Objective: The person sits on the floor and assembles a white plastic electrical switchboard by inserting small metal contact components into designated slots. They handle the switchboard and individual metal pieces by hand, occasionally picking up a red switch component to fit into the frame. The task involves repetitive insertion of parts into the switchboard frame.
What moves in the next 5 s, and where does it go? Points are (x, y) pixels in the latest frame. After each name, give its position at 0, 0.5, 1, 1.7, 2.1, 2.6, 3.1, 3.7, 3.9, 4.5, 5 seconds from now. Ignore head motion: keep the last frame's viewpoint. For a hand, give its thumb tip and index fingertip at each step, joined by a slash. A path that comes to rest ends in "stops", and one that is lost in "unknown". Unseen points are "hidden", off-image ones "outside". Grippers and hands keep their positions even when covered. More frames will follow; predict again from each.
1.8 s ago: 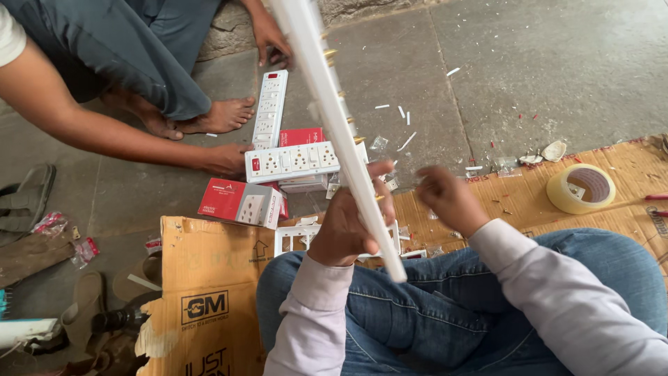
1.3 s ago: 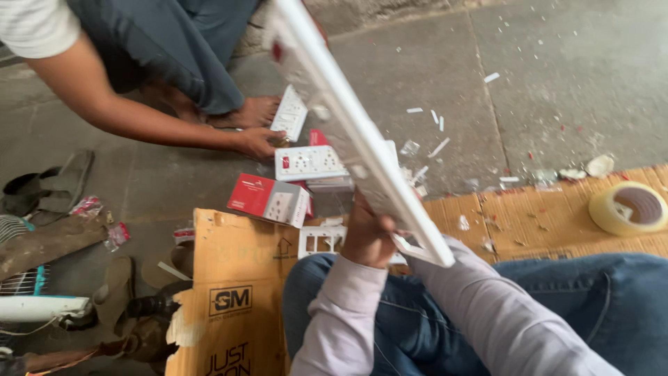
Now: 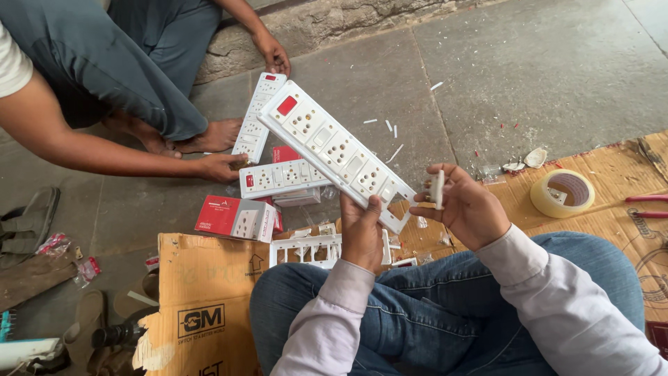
white switchboard with sockets and red indicator: (336, 155) (342, 156) (355, 147) (359, 142) (368, 140) (378, 132) (369, 137) (364, 135) (362, 130) (381, 126) (396, 134)
white socket module: (436, 190) (407, 202) (406, 214) (406, 216) (405, 224) (408, 219) (408, 212) (408, 208) (407, 209) (415, 213) (424, 219)
left hand: (376, 195)/(360, 173) (373, 192)/(360, 169) (383, 197)/(368, 171) (394, 213)/(371, 169) (397, 220)/(376, 166) (408, 220)/(385, 173) (404, 214)/(376, 165) (404, 211)/(376, 163) (404, 213)/(376, 164) (416, 219)/(386, 169) (421, 222)/(395, 172)
right hand: (445, 187)/(432, 170) (422, 200)/(422, 196) (417, 210)/(422, 200) (417, 223)/(413, 186) (419, 229)/(404, 203) (423, 218)/(409, 199) (478, 181)/(477, 179) (458, 214)/(467, 208) (451, 190)/(455, 190) (432, 214)/(436, 208) (438, 211)/(440, 194)

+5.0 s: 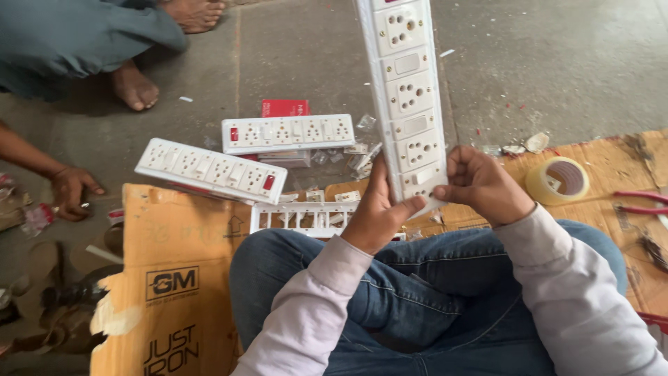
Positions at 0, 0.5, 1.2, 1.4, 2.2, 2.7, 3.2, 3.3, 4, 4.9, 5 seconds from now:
white switchboard with sockets and red indicator: (409, 99) (378, 93) (366, 93) (370, 91) (378, 104) (442, 135) (423, 200) (410, 217) (411, 287) (384, 249) (384, 250)
white socket module: (426, 195) (419, 181) (412, 177) (413, 174) (409, 186) (460, 222) (493, 258) (494, 268) (489, 282) (413, 162) (415, 160)
left hand: (425, 198)/(403, 142) (410, 181)/(385, 132) (398, 170)/(378, 131) (400, 171)/(380, 132) (402, 181)/(388, 143) (434, 210)/(431, 166) (460, 281)/(518, 239) (462, 284)/(519, 248) (468, 310)/(504, 300) (393, 191)/(396, 162) (395, 187)/(398, 160)
right hand: (440, 188)/(445, 171) (480, 174)/(484, 171) (427, 182)/(421, 176) (416, 189)/(412, 183) (412, 190)/(420, 179) (482, 116)/(428, 116) (435, 169)/(407, 185) (432, 184)/(412, 186) (372, 216)/(353, 240) (493, 190)/(499, 183) (490, 189)/(496, 183)

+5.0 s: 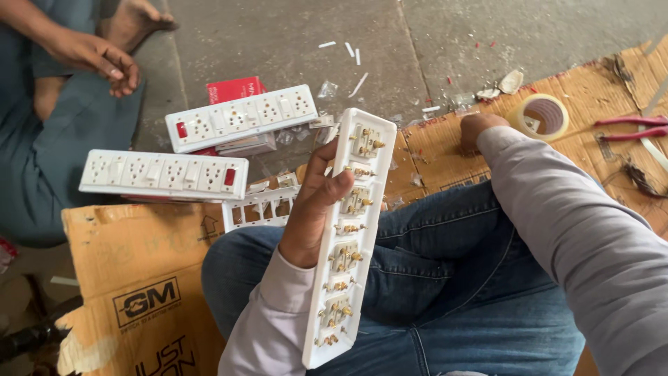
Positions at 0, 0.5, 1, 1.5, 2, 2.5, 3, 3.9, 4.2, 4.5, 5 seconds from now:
white switchboard with sockets and red indicator: (350, 238) (346, 232) (326, 230) (333, 227) (344, 235) (346, 239) (344, 237) (348, 242) (346, 239) (328, 231) (336, 236)
white socket module: (366, 142) (356, 138) (326, 128) (339, 134) (357, 145) (367, 152) (352, 146) (359, 151) (351, 146) (323, 132) (338, 140)
left hand: (348, 175)/(351, 144) (340, 169)/(341, 139) (308, 169)/(315, 132) (317, 169)/(324, 137) (338, 175)/(340, 145) (353, 182)/(350, 153) (318, 179)/(339, 142) (324, 185)/(346, 144) (317, 182)/(340, 141) (299, 172)/(313, 130) (316, 177)/(325, 138)
right hand: (465, 148)/(471, 141) (448, 153)/(457, 142) (452, 151)/(463, 144) (383, 143)/(380, 140) (378, 148)/(380, 142) (384, 154)/(384, 147) (382, 171)/(378, 153) (384, 177)/(384, 156) (390, 162)/(393, 130) (376, 179)/(375, 181) (372, 192)/(373, 189)

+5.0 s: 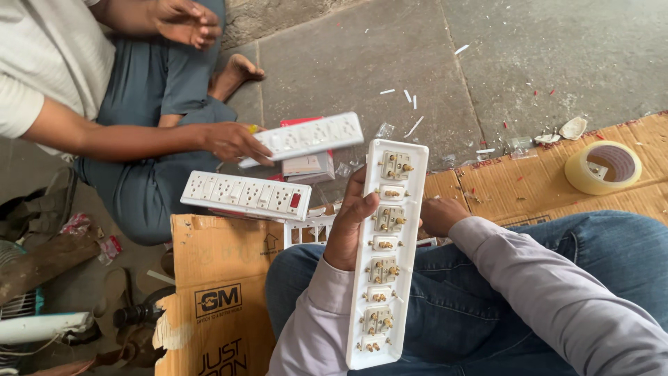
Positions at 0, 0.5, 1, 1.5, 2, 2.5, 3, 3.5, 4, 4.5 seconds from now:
white switchboard with sockets and red indicator: (386, 254) (399, 262) (397, 268) (396, 267) (398, 266) (400, 272) (397, 270) (399, 267) (401, 268) (390, 258)
white socket module: (396, 166) (421, 181) (421, 189) (419, 188) (420, 183) (422, 192) (418, 190) (419, 185) (421, 188) (396, 170)
left hand: (373, 198)/(383, 163) (407, 210)/(404, 177) (413, 213)/(409, 182) (409, 213)/(408, 182) (407, 211)/(406, 181) (407, 213)/(406, 183) (407, 213)/(405, 182) (408, 213)/(405, 183) (406, 215)/(406, 182) (374, 201)/(384, 164)
right hand: (423, 217)/(424, 214) (442, 164)/(441, 156) (421, 184)/(420, 172) (440, 178)/(417, 180) (434, 168)/(417, 171) (438, 169)/(418, 177) (435, 171)/(413, 182) (432, 175)/(414, 182) (443, 172)/(418, 170) (425, 193)/(419, 176)

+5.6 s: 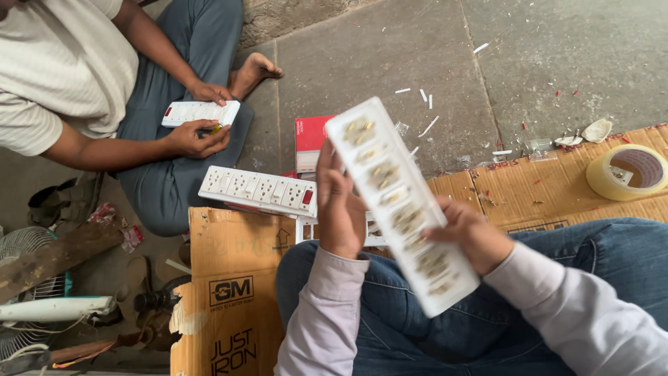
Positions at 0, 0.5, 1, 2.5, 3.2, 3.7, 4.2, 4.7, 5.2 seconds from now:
white switchboard with sockets and red indicator: (402, 207) (476, 142) (378, 172) (312, 156) stops
white socket module: (359, 131) (483, 82) hidden hidden hidden hidden hidden hidden hidden
empty white slotted switchboard frame: (311, 231) (311, 231) (311, 231) (466, 200) (338, 218) (299, 214) (282, 236) (293, 224) (273, 242)
pile of white switch and socket modules: hidden hidden hidden (354, 244) (354, 244) (354, 244) (367, 223) (370, 230) (361, 215)
left hand: (326, 170)/(334, 144) (460, 230)/(445, 208) (502, 334)/(491, 308) (415, 190)/(400, 185) (270, 172)/(321, 140) (219, 187)/(268, 151) (218, 192)/(256, 168) (224, 192)/(263, 161) (215, 192)/(252, 188)
right hand: (422, 232)/(412, 210) (485, 180)/(459, 153) (390, 219)/(391, 167) (566, 185)/(556, 171) (448, 202)/(449, 186) (439, 206)/(431, 198) (397, 229)/(398, 213) (404, 232)/(408, 213) (376, 244)/(354, 222)

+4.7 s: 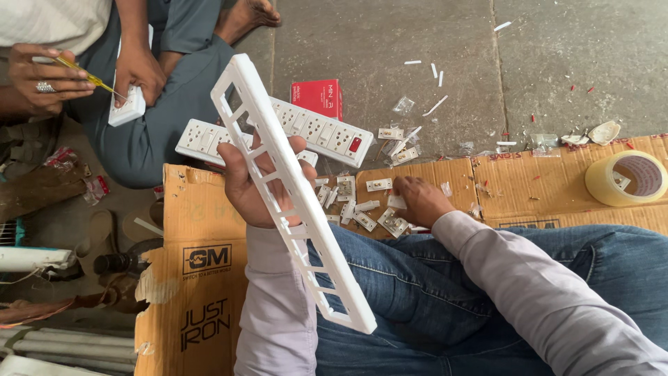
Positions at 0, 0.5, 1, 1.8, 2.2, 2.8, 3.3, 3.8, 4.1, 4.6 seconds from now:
empty white slotted switchboard frame: (292, 195) (269, 214) (265, 212) (251, 213) (235, 210) (232, 205) (243, 208) (273, 207) (278, 206) (282, 204)
pile of white switch and socket modules: (367, 209) (360, 193) (372, 197) (373, 197) (403, 201) stops
left hand: (219, 153)/(265, 123) (209, 152)/(254, 151) (205, 148)/(249, 146) (213, 159)/(260, 154) (217, 174)/(269, 171) (212, 168)/(272, 167) (204, 167)/(263, 161) (216, 167)/(282, 159) (221, 167)/(279, 146) (225, 167)/(283, 138)
right hand: (395, 214)/(401, 195) (366, 222)/(346, 199) (404, 195)/(396, 180) (318, 222)/(315, 207) (391, 201)/(382, 199) (398, 195)/(386, 165) (440, 222)/(443, 217) (410, 160)/(396, 143) (410, 163)/(406, 155) (394, 145)/(388, 128)

